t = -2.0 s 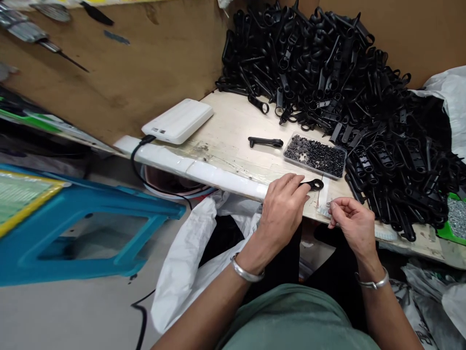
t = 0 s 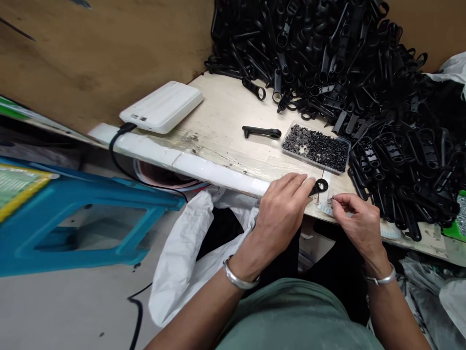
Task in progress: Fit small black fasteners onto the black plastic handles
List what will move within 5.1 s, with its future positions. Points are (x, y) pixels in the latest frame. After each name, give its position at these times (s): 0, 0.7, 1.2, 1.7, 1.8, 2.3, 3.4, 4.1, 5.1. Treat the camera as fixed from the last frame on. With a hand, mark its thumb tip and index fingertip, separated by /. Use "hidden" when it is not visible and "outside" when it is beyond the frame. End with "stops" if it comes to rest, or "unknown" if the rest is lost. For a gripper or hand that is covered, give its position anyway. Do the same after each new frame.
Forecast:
black plastic handle with ring end: (315, 188) (324, 192) (326, 193) (327, 193) (327, 193) (327, 193) (323, 194) (321, 195) (319, 192)
left hand: (310, 196)/(318, 185) (314, 190)/(322, 186) (314, 190)/(324, 190) (314, 191)/(322, 195) (314, 191)/(323, 195) (316, 190)/(323, 195) (315, 200)/(324, 191) (315, 200)/(322, 191) (316, 200)/(323, 203)

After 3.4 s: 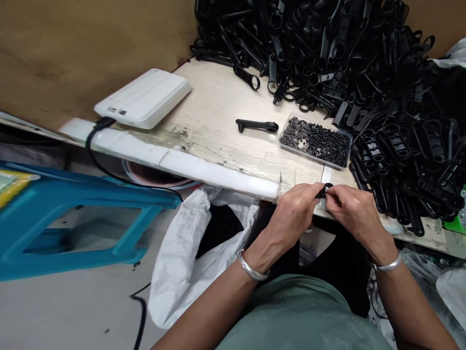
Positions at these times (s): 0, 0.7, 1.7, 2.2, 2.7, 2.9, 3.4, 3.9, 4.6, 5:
black plastic handle with ring end: (324, 191) (322, 192) (320, 189) (320, 190) (327, 197) (328, 199) (328, 205) (405, 203) (376, 203) hidden
black plastic handle with ring end: (257, 125) (257, 125) (257, 125) (257, 125) (257, 125) (257, 125) (257, 125) (257, 125) (259, 128) (315, 182)
left hand: (316, 197)/(325, 188) (316, 197)/(324, 188) (318, 198)/(324, 200) (315, 197)/(324, 202) (323, 201)/(333, 194) (326, 203)/(337, 196) (331, 209)/(341, 203) (261, 133)/(261, 124) (248, 128)/(254, 134) (308, 185)/(306, 192)
right hand: (332, 195)/(328, 199) (330, 192)/(330, 201) (329, 195)/(329, 203) (326, 193)/(326, 201) (338, 199)/(342, 182) (335, 199)/(339, 183) (332, 201)/(336, 183) (416, 191)/(408, 171) (381, 191)/(378, 181) (359, 172)/(353, 166)

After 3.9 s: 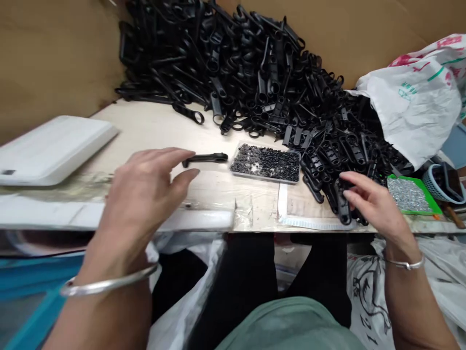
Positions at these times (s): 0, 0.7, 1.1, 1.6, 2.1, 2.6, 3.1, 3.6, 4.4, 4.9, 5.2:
black plastic handle with ring end: (342, 201) (325, 206) hidden hidden hidden hidden hidden hidden hidden hidden hidden
black plastic handle with ring end: (205, 158) (202, 160) (268, 201) (265, 203) (265, 203) (265, 203) (265, 203) hidden hidden (268, 202) (276, 201)
small black fastener: hidden hidden hidden hidden hidden hidden (271, 183) (275, 193) (277, 201) (290, 213) (291, 211)
left hand: (197, 168)/(197, 159) (187, 163)/(197, 167) (259, 206)/(259, 213) (246, 164)/(254, 175) (262, 163)/(265, 171) (253, 160)/(263, 163) (264, 180)/(257, 176) (273, 195)/(264, 190) (280, 207)/(272, 204) (257, 210)/(263, 195) (272, 201)/(276, 196)
right hand: (346, 190)/(339, 175) (327, 195)/(324, 187) (304, 184)/(300, 179) (277, 171)/(275, 174) (281, 172)/(281, 176) (279, 169)/(281, 173) (279, 183)/(281, 180) (279, 195)/(281, 189) (284, 206)/(278, 207) (294, 215)/(291, 221) (295, 213)/(291, 218)

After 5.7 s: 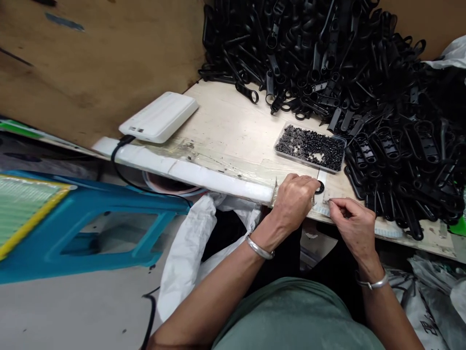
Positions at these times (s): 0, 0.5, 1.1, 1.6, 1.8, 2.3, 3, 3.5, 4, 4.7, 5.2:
black plastic handle with ring end: (317, 188) (309, 187) (316, 193) (321, 195) (321, 195) (318, 195) (322, 195) (322, 194) (323, 194) (317, 197) (313, 199)
left hand: (309, 187)/(317, 192) (297, 189)/(307, 180) (305, 196)/(313, 191) (311, 192)/(318, 195) (312, 192)/(318, 195) (306, 201)/(311, 196) (308, 203)/(315, 199) (309, 201)/(315, 204) (309, 200)/(315, 200) (301, 200)/(315, 201) (309, 203)/(314, 191)
right hand: (334, 202)/(328, 208) (334, 202)/(329, 208) (332, 200)/(328, 205) (335, 202)/(329, 208) (334, 202)/(328, 207) (334, 202)/(328, 207) (323, 200)/(321, 207) (321, 198)/(325, 212) (320, 196)/(323, 211) (322, 202)/(314, 209) (328, 198)/(324, 192)

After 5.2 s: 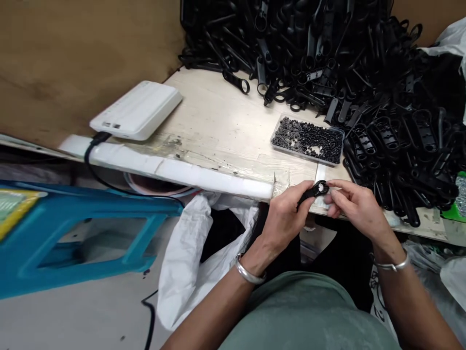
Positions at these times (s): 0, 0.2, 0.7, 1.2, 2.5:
black plastic handle with ring end: (312, 193) (319, 195) (325, 202) (333, 197) (317, 189)
left hand: (311, 198)/(315, 185) (317, 200)/(322, 187) (327, 209)/(334, 198) (332, 206)/(340, 190) (282, 126)/(277, 131)
right hand: (329, 191)/(324, 185) (332, 195)/(333, 178) (331, 201)/(333, 188) (339, 197)/(338, 181) (332, 177)/(327, 172)

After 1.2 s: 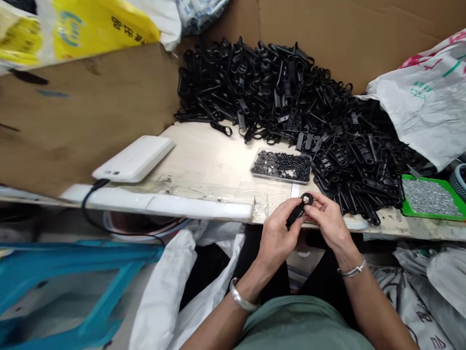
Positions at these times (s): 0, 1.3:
left hand: (300, 216)/(304, 202) (258, 158)/(255, 162)
right hand: (302, 207)/(303, 195) (303, 193)/(301, 189)

